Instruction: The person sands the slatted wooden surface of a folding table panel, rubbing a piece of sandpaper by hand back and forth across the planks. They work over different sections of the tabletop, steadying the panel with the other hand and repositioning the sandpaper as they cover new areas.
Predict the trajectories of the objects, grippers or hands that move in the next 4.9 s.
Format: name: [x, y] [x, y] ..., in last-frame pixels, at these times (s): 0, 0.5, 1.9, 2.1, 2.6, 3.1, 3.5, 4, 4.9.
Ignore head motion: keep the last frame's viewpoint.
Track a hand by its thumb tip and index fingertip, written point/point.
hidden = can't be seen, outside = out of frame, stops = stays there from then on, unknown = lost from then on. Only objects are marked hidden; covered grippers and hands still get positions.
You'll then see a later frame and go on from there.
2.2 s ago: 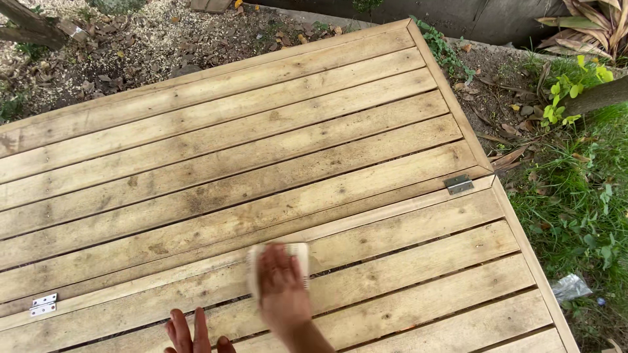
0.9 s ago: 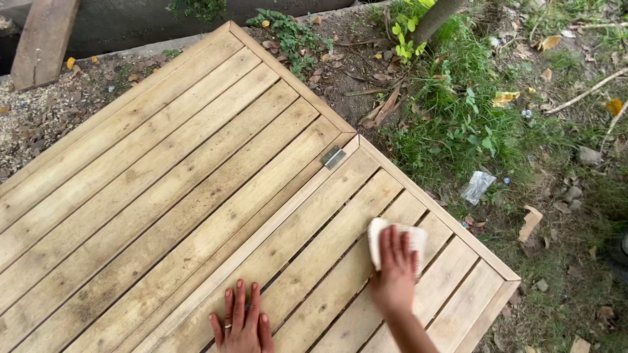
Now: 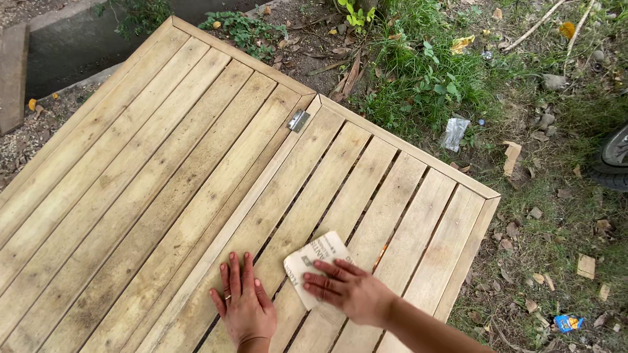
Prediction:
sandpaper sheet with cream printed backing and reddish grit: [319, 268] [357, 200] [373, 298] [365, 294] [347, 231] [358, 213] [366, 199] [355, 216] [336, 243]
left hand: [256, 281]/[246, 254] [259, 275]/[248, 249] [397, 310]/[375, 268] [389, 328]/[370, 280] [362, 253]/[363, 218] [321, 323]/[325, 286] [377, 223]/[388, 194] [329, 315]/[334, 280] [351, 266]/[354, 236]
right hand: [329, 296]/[296, 285] [360, 224]/[358, 198] [411, 252]/[434, 228] [409, 252]/[432, 226] [406, 253]/[431, 228] [410, 256]/[427, 229] [416, 253]/[427, 228] [414, 251]/[427, 224] [408, 257]/[422, 228]

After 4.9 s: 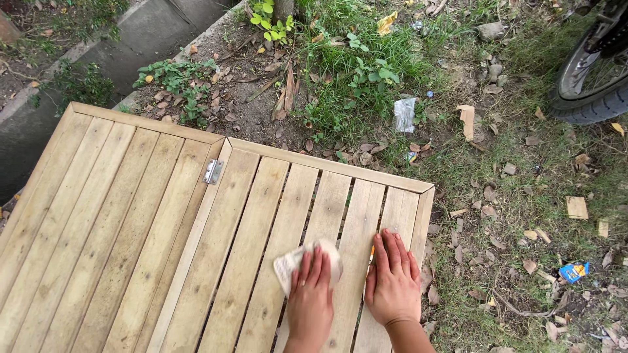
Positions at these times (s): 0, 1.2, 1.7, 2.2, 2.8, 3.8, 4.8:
sandpaper sheet with cream printed backing and reddish grit: [308, 268] [310, 253] [300, 300] [297, 318] [293, 340] [320, 210] [343, 255]
left hand: [330, 287]/[324, 255] [328, 272]/[327, 241] [324, 301]/[321, 275] unknown
right hand: [373, 267]/[379, 234] [374, 266]/[379, 233] [374, 266]/[379, 232] [374, 266]/[379, 233] [374, 265]/[379, 232] [372, 273]/[378, 240] [410, 256]/[424, 249]

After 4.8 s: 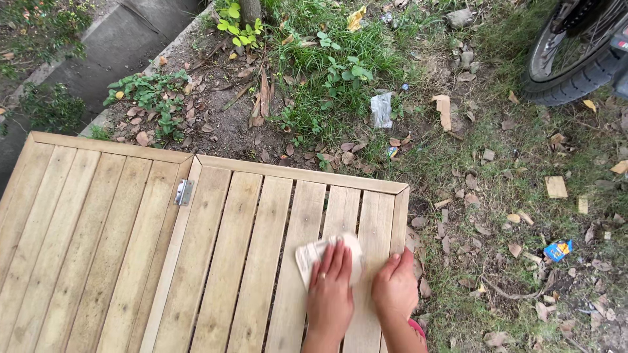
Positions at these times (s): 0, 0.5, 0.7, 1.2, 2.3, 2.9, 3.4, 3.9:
sandpaper sheet with cream printed backing and reddish grit: [329, 261] [308, 345] [313, 290] [311, 334] [351, 182] outside [385, 350] [383, 212]
left hand: [347, 280]/[347, 243] [332, 333]/[333, 300] [334, 297]/[331, 266] [332, 318]/[328, 288] [374, 196]/[369, 159] outside/[324, 351] outside/[272, 331] outside/[281, 333]
right hand: [395, 255]/[409, 246] [393, 250]/[405, 247] [393, 250]/[406, 245] [391, 251]/[403, 247] [394, 249]/[406, 244] [389, 351]/[382, 316] outside/[369, 326] [346, 213]/[352, 176]

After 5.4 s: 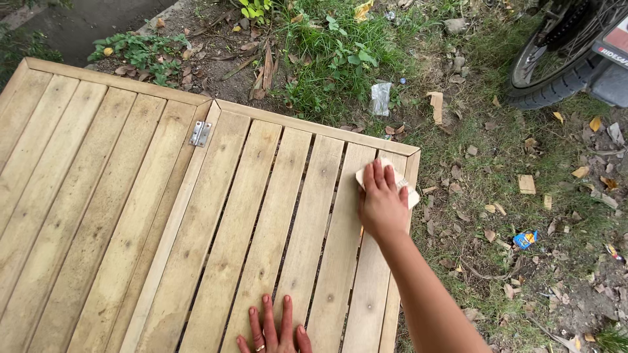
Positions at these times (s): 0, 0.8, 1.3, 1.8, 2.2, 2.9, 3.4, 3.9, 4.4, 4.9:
sandpaper sheet with cream printed backing and reddish grit: [387, 186] [391, 201] [391, 167] [396, 298] [410, 221] [417, 203] [418, 204] outside [417, 184] outside
left hand: [300, 322]/[286, 292] [299, 319]/[284, 289] [300, 314]/[287, 284] [296, 318]/[282, 287] [296, 318]/[282, 287] [296, 319]/[280, 288] [297, 319]/[283, 287] [294, 321]/[279, 291] [297, 318]/[282, 286] outside/[274, 333]
right hand: [361, 191]/[366, 163] [364, 210]/[371, 177] [363, 169]/[367, 144] [371, 300]/[371, 261] [386, 231]/[390, 198] [393, 213]/[397, 183] [395, 210]/[397, 184] [373, 341]/[372, 301] [389, 187]/[396, 157] outside

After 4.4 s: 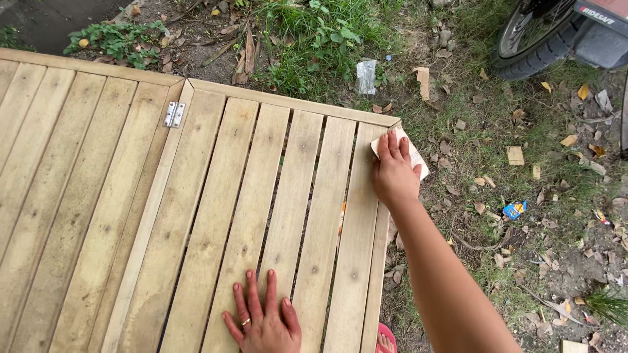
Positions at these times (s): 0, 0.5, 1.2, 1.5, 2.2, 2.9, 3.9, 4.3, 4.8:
sandpaper sheet with cream printed backing and reddish grit: [399, 155] outside [381, 327] outside outside [375, 304] [371, 318] [391, 185] outside
left hand: [286, 295]/[269, 264] [278, 344]/[264, 310] outside outside outside outside [324, 305]/[317, 267] [324, 314]/[317, 279] [320, 315]/[313, 282]
right hand: [371, 160]/[378, 129] outside [350, 337]/[353, 295] outside outside [372, 272]/[392, 245] [371, 276]/[391, 254] [390, 148]/[408, 133] [355, 330]/[385, 306]

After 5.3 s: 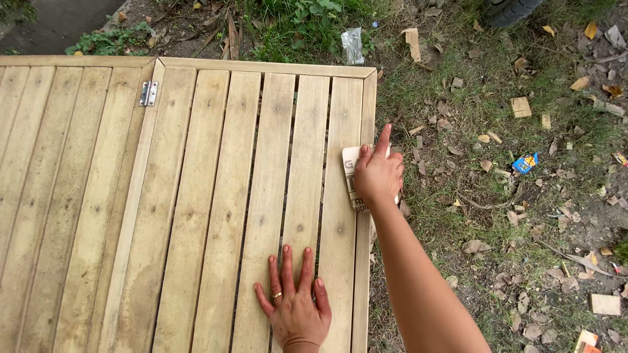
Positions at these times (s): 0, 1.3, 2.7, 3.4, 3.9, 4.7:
sandpaper sheet with cream printed backing and reddish grit: [370, 176] [369, 156] [366, 348] [381, 116] [390, 264] outside
left hand: [318, 271]/[308, 236] [318, 280]/[308, 247] [313, 275]/[308, 241] [336, 261]/[316, 237] [321, 286]/[310, 252] outside
right hand: [364, 141]/[393, 115] [373, 111]/[390, 109] [362, 313]/[395, 288] [374, 75]/[402, 56] [364, 237]/[395, 206] outside

